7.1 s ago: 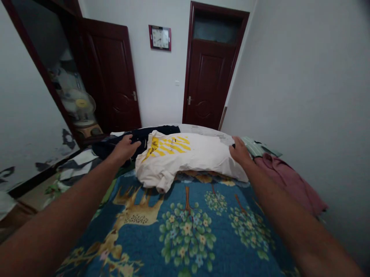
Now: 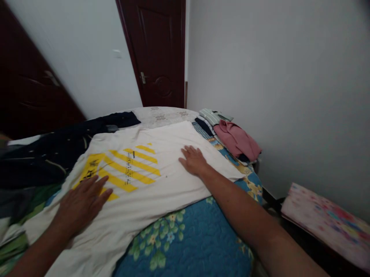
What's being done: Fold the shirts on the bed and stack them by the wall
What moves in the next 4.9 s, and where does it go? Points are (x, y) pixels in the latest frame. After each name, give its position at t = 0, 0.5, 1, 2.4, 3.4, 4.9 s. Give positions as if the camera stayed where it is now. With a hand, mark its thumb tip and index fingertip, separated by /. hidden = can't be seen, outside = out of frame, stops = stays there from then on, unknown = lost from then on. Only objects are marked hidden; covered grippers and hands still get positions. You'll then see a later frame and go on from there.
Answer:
white T-shirt with yellow print: (147, 173) (151, 176) (156, 173) (151, 177) (160, 175) (159, 173)
right hand: (180, 160)/(182, 151) (178, 162)/(177, 151) (129, 179)/(129, 169) (188, 140)/(190, 135) (190, 142)/(191, 138) (192, 173)/(190, 163)

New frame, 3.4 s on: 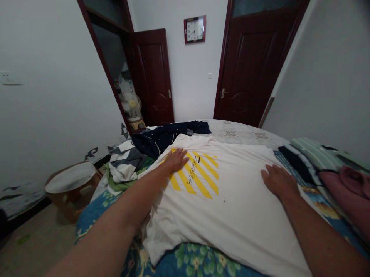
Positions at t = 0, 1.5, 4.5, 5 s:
white T-shirt with yellow print: (214, 189) (216, 187) (216, 168) (213, 179)
left hand: (187, 159)/(187, 152) (156, 229)/(165, 210) (158, 170)/(158, 175) (143, 176)/(142, 181)
right hand: (263, 171)/(265, 166) (259, 216)/(259, 199) (300, 185)/(300, 183) (324, 203)/(322, 203)

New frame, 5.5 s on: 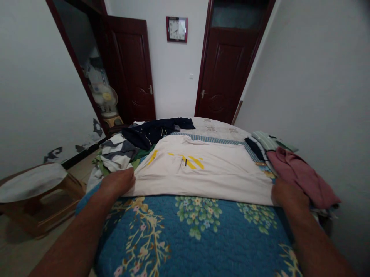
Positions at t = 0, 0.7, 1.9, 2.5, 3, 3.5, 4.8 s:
white T-shirt with yellow print: (199, 169) (202, 171) (196, 168) (203, 171) (202, 169) (205, 165) (208, 169)
left hand: (134, 178)/(132, 178) (161, 156)/(159, 158) unknown
right hand: (276, 184)/(275, 185) (229, 173)/(229, 175) (248, 175)/(244, 171) (260, 173)/(259, 171) (233, 168)/(229, 164) (179, 157)/(181, 152) (186, 155)/(185, 154)

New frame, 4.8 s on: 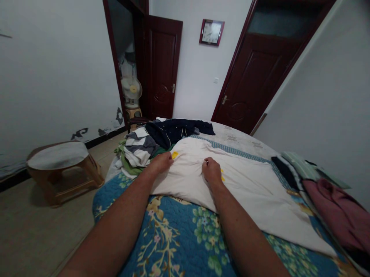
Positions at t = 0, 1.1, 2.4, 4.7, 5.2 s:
white T-shirt with yellow print: (228, 183) (223, 184) (219, 180) (211, 190) (213, 188)
left hand: (171, 160)/(172, 161) (195, 168)/(192, 162) (188, 169)/(181, 157) unknown

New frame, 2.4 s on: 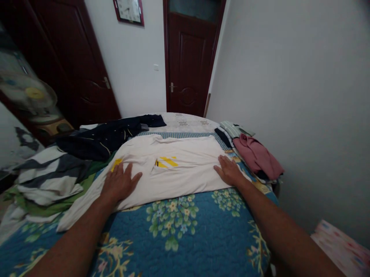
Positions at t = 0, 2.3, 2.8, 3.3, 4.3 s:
white T-shirt with yellow print: (173, 169) (175, 180) (174, 178) (174, 179) (175, 173)
right hand: (215, 167)/(218, 158) (212, 140)/(213, 139) (212, 140)/(213, 139) (211, 140)/(212, 140) (216, 137)/(216, 138)

